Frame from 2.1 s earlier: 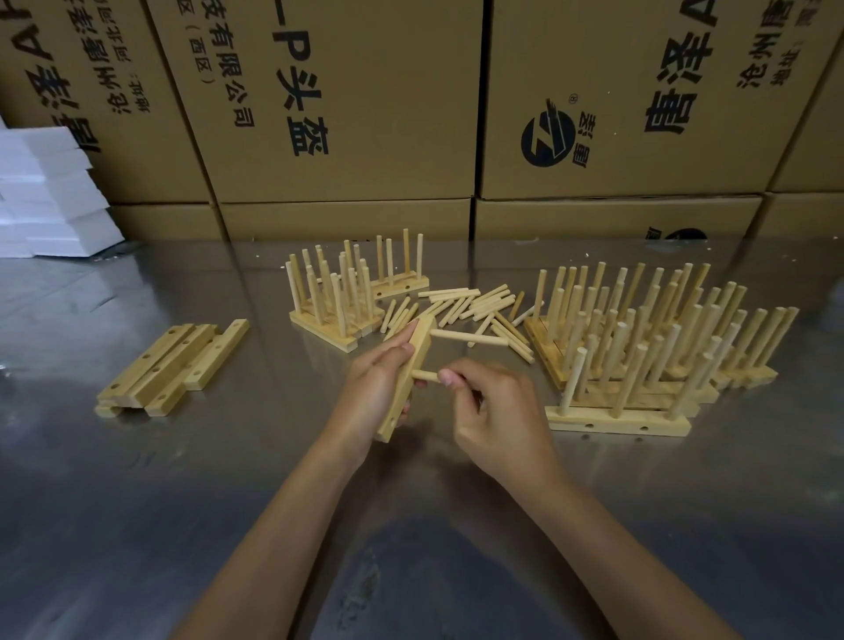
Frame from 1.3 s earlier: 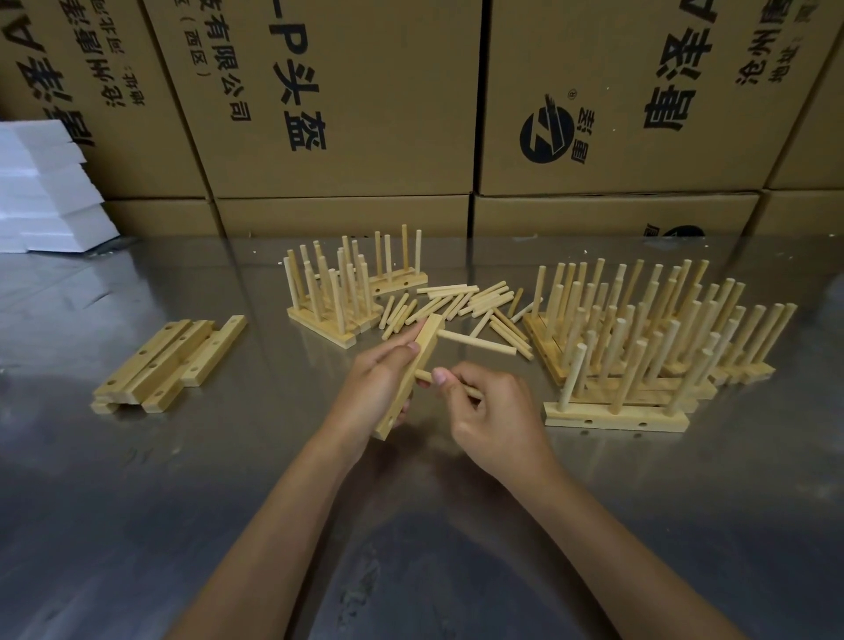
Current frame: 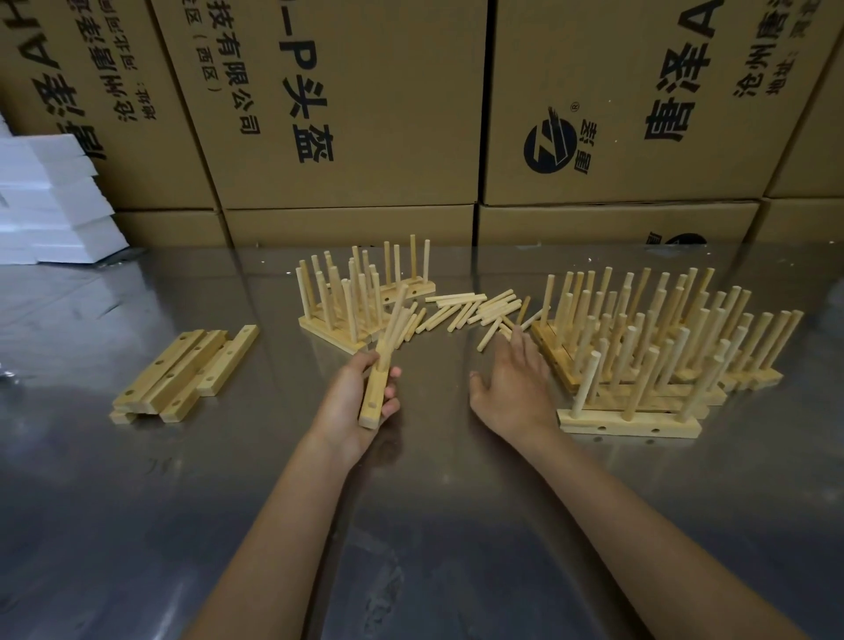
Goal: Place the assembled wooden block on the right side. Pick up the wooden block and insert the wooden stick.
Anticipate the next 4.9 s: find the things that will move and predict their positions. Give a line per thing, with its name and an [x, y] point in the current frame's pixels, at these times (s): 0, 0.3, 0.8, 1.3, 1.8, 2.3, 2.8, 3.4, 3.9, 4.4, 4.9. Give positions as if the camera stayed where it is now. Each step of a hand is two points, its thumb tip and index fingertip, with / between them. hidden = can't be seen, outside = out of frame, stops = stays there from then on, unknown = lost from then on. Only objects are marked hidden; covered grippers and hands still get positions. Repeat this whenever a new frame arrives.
wooden block with holes: [377, 385] [377, 387] [381, 387] [386, 383] [389, 383] [395, 388] [393, 381] [391, 374] [335, 348] [335, 334] [338, 333]
wooden block with holes: [228, 359] [228, 359] [228, 359] [228, 359] [228, 359] [228, 359] [228, 359] [228, 359] [228, 359] [233, 353] [282, 380]
wooden stick: [397, 333] [398, 337] [403, 339] [418, 349] [425, 358] [435, 366] [421, 338] [390, 339] [328, 314] [329, 300] [331, 300]
wooden stick: [500, 371] [489, 381] [473, 395] [414, 409] [413, 411] [426, 412] [422, 381] [430, 360] [354, 330] [357, 310] [359, 310]
left hand: [379, 353]/[394, 352] [381, 352]/[394, 348] [384, 351]/[396, 347] [391, 351]/[403, 341] [390, 353]/[399, 332] [397, 354]/[404, 332] [385, 350]/[396, 335] [370, 358]/[371, 354] [300, 366]/[302, 362] [279, 375]/[247, 357] [299, 381]/[264, 375]
right hand: [477, 369]/[503, 331] [478, 377]/[491, 365] [484, 407]/[473, 392] [423, 412]/[401, 400] [427, 420]/[405, 419] [407, 402]/[400, 403] [381, 408]/[411, 405] [420, 398]/[426, 390] [358, 359]/[367, 361] [363, 333]/[374, 335] [393, 338]/[415, 308]

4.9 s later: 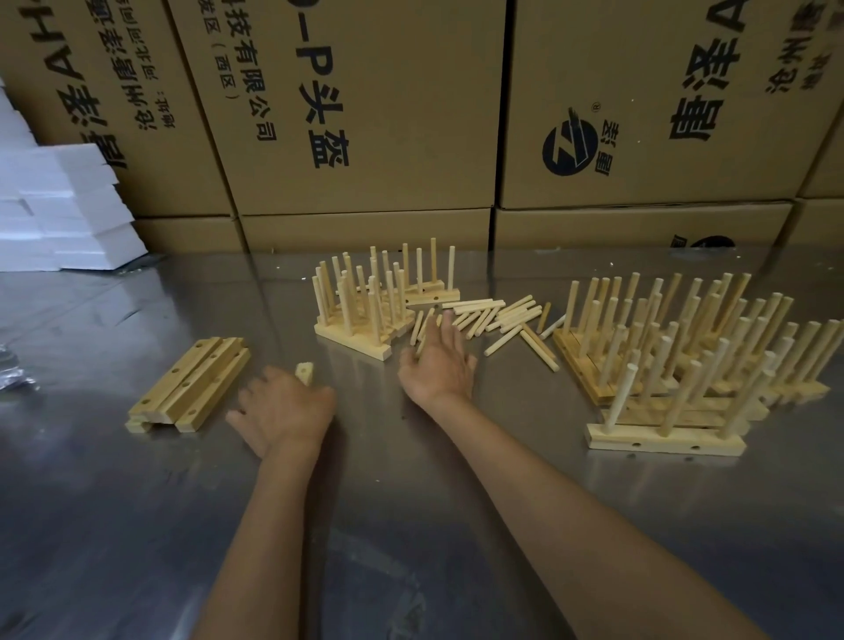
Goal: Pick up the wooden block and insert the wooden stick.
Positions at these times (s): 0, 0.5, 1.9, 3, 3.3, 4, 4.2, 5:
wooden block with holes: [298, 389] [362, 381] [430, 414] [442, 419] [448, 423] [399, 403] [399, 403] [430, 409]
wooden stick: hidden [448, 338] [485, 379] [492, 381] [496, 390] [403, 318] [407, 321] [476, 342]
wooden stick: hidden hidden [515, 341] [515, 341] [515, 341] [515, 341] [512, 338] [474, 401]
left hand: [315, 390]/[280, 384] [380, 374]/[366, 358] [450, 391]/[465, 342] [463, 396]/[476, 345] [464, 402]/[484, 352] [401, 360]/[404, 352] [399, 359]/[403, 352] [426, 353]/[441, 373]
right hand: [411, 346]/[432, 315] [448, 362]/[445, 357] [503, 388]/[490, 383] [503, 385]/[493, 389] [505, 388]/[495, 405] [474, 376]/[487, 336] [481, 370]/[491, 357] [471, 403]/[452, 385]

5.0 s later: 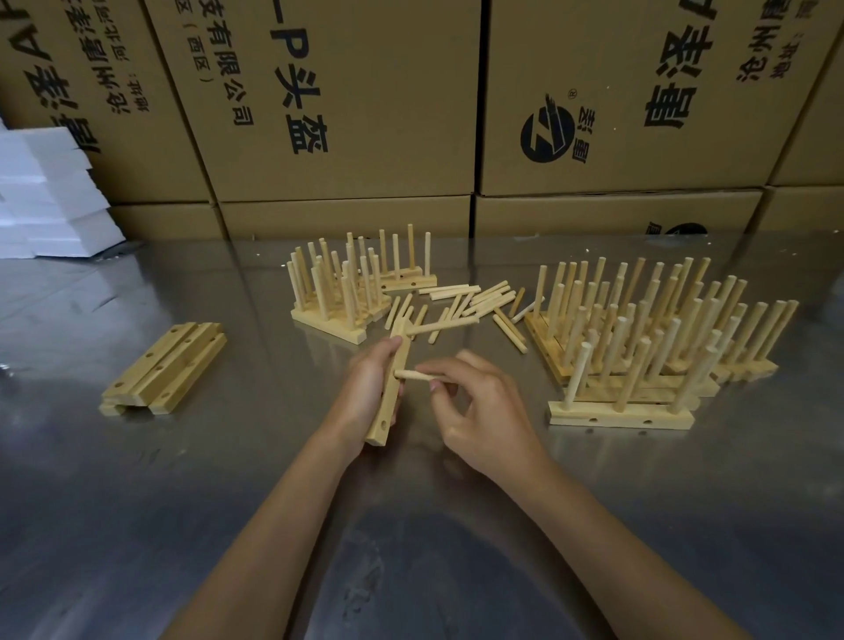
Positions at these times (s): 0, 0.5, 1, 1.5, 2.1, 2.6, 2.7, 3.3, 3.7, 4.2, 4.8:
wooden block with holes: [389, 385] [393, 391] [394, 393] [388, 387] [405, 394] [367, 385] [358, 380] [358, 376] [363, 381] stops
wooden stick: [443, 325] [451, 339] [456, 345] [428, 314] [452, 323] [388, 315] [370, 306] [376, 305] [386, 309] [405, 319] [401, 319]
wooden stick: [427, 376] [436, 386] [436, 390] [453, 353] [451, 369] [398, 347] [379, 335] [384, 333] [394, 340] [407, 357] [408, 359]
wooden stick: [439, 325] [439, 325] [439, 325] [439, 325] [439, 325] [439, 325] [439, 325] [433, 356] [382, 398] [393, 413] [399, 411]
left hand: [394, 335]/[410, 355] [402, 343]/[421, 349] [406, 343]/[421, 344] [393, 343]/[410, 366] [408, 345]/[427, 375] [354, 337]/[372, 346] [344, 335]/[366, 344] [348, 336]/[368, 341] [355, 337]/[373, 350] [364, 339]/[384, 344] [360, 339]/[381, 336]
right hand: [435, 382]/[417, 364] [444, 383]/[424, 387] [436, 383]/[425, 390] [437, 346]/[444, 353] [429, 372]/[430, 376] [427, 372]/[433, 337] [430, 360]/[434, 326] [447, 365]/[441, 364] [407, 400]/[384, 396] [401, 409]/[384, 413] [402, 411]/[389, 410]

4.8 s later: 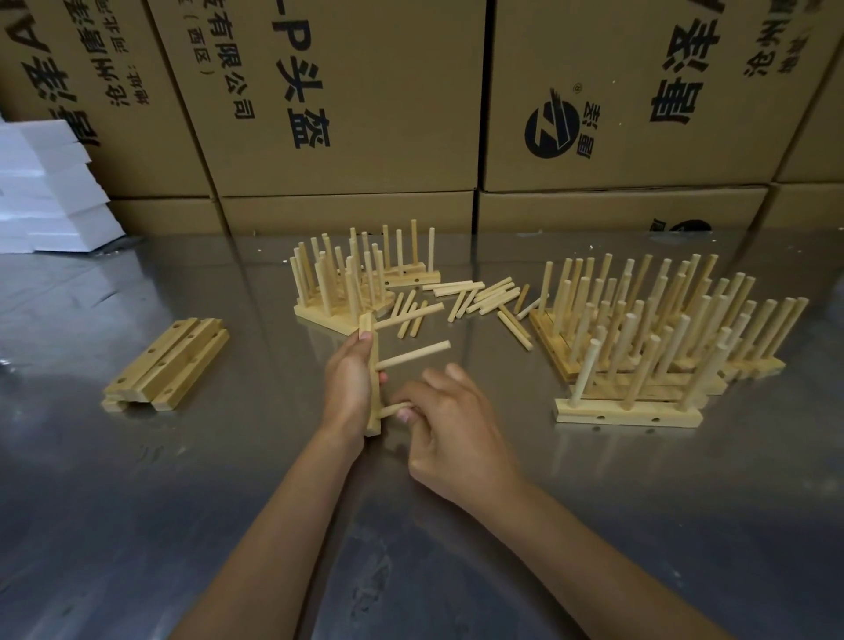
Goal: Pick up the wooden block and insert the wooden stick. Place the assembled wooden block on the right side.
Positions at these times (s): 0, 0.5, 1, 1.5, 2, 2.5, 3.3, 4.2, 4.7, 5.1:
wooden block with holes: [371, 375] [345, 362] [327, 347] [325, 327] stops
darker wooden block with holes: [179, 359] [179, 359] [179, 359] [193, 346] [274, 358] [345, 401] [391, 419] [396, 409] [357, 391] [359, 390]
wooden stick: [407, 315] [346, 299] [290, 306] [291, 288] stops
wooden stick: [414, 355] [373, 325] [317, 317] [317, 296] stops
wooden stick: [406, 408] [403, 353] [346, 328] [346, 307] stops
darker wooden stick: [418, 321] [418, 321] [418, 321] [418, 321] [416, 317] [448, 360] [443, 372] [454, 368] [405, 327] [410, 330]
wooden stick: hidden [513, 331] [513, 331] [513, 331] [513, 331] [513, 331] [513, 331] [513, 331] [509, 330] [491, 371]
left hand: [365, 335]/[387, 332] [325, 335]/[335, 325] [296, 356]/[279, 328] [247, 371]/[201, 356] [287, 358]/[276, 360] [387, 336]/[373, 342] [423, 326]/[460, 334] [426, 339]/[444, 366] [362, 334]/[382, 360] [365, 336]/[383, 358]
right hand: [409, 408]/[395, 407] [375, 388]/[400, 377] [339, 354]/[358, 357] [345, 333]/[376, 317] [420, 335]/[422, 326] [462, 371]/[445, 372] [450, 380]/[442, 387] [462, 353]/[459, 349] [487, 359]/[497, 336] [491, 367]/[499, 365]

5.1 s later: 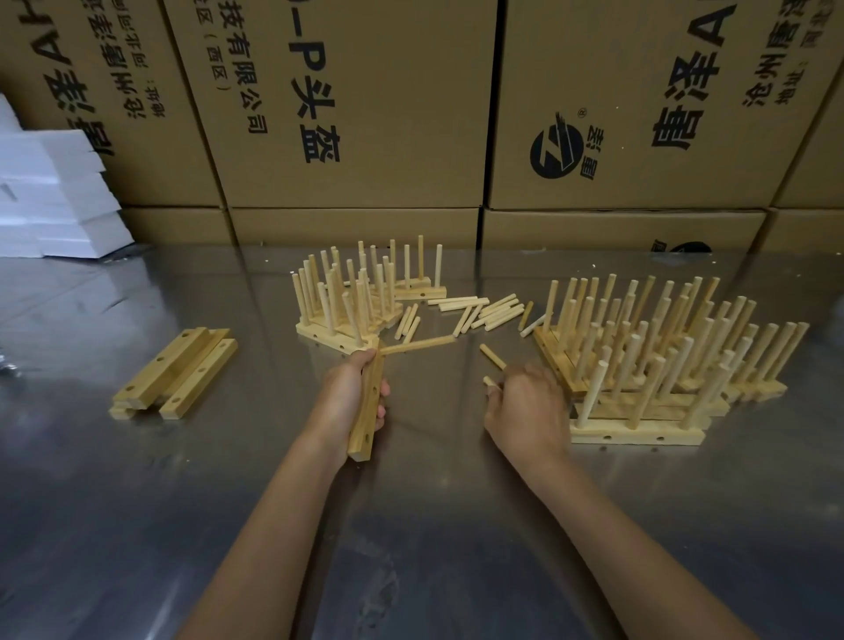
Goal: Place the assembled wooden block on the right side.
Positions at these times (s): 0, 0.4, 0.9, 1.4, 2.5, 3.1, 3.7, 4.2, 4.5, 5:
darker wooden block with holes: [368, 404] [381, 406] [401, 407] [349, 399] [362, 399] [375, 397] [371, 395] [331, 375] [325, 346] [327, 344]
wooden block with holes: [199, 379] [199, 379] [199, 379] [199, 379] [199, 379] [199, 379] [199, 379] [199, 379] [199, 377] [258, 396]
darker wooden stick: [418, 344] [431, 341] [459, 357] [379, 335] [396, 333] [420, 335] [404, 329] [298, 328] [293, 302] [294, 301]
wooden stick: [496, 387] [407, 405] [438, 402] [389, 368] [402, 367] [421, 375] [412, 368] [329, 342] [320, 312] [319, 311]
wooden stick: [498, 360] [498, 360] [498, 360] [500, 361] [412, 429] [411, 432] [424, 415] [359, 356] [346, 322] [346, 321]
left hand: [373, 350]/[390, 372] [387, 353]/[401, 377] [408, 349]/[423, 367] [336, 344]/[354, 356] [351, 353]/[374, 360] [366, 342]/[387, 354] [351, 345]/[378, 349] [286, 372]/[273, 352] [263, 371]/[223, 352] [285, 373]/[257, 383]
right hand: [497, 383]/[504, 381] [401, 404]/[395, 398] [428, 397]/[422, 413] [476, 356]/[477, 332] [396, 424]/[389, 428] [407, 427]/[395, 435] [408, 424]/[427, 404] [360, 393]/[366, 390] [351, 350]/[359, 350] [445, 340]/[453, 340]

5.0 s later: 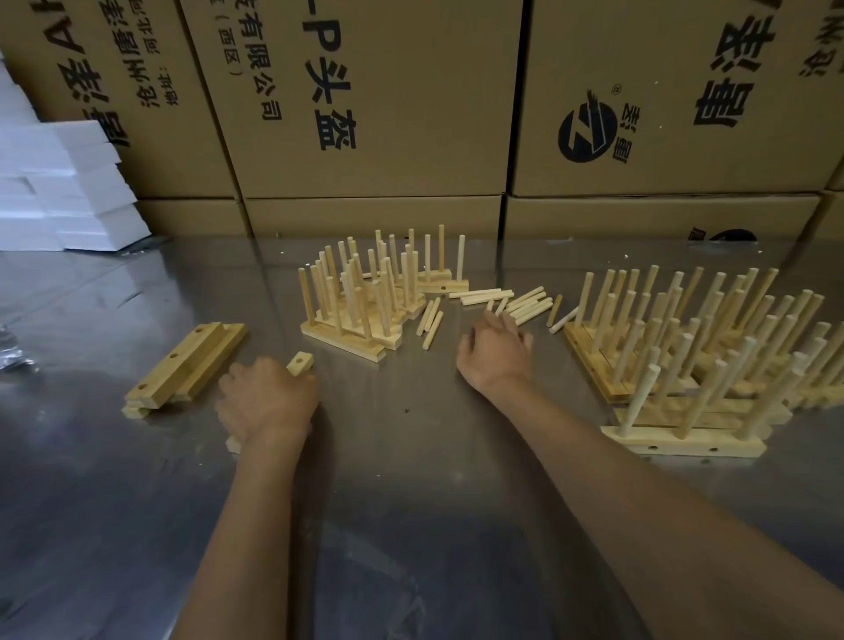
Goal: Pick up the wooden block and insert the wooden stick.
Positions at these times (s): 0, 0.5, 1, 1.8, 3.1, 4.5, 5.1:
wooden block with holes: [273, 396] [387, 398] [431, 401] [460, 407] [455, 427] [380, 397] [426, 408]
wooden stick: [488, 313] [482, 386] [490, 380] [514, 370] [522, 392] [433, 332] [492, 351]
wooden stick: hidden [439, 331] [439, 331] [439, 331] [439, 331] [474, 409] [477, 406]
left hand: [301, 371]/[272, 382] [420, 374]/[403, 353] [473, 369]/[465, 339] [486, 379]/[490, 318] [481, 368]/[503, 369] [391, 349]/[403, 360] [437, 356]/[453, 356]
right hand: [469, 336]/[476, 336] [495, 399]/[480, 376] [488, 394]/[478, 374] [517, 380]/[505, 372] [512, 378]/[505, 406] [482, 412]/[477, 408] [471, 412]/[454, 396]

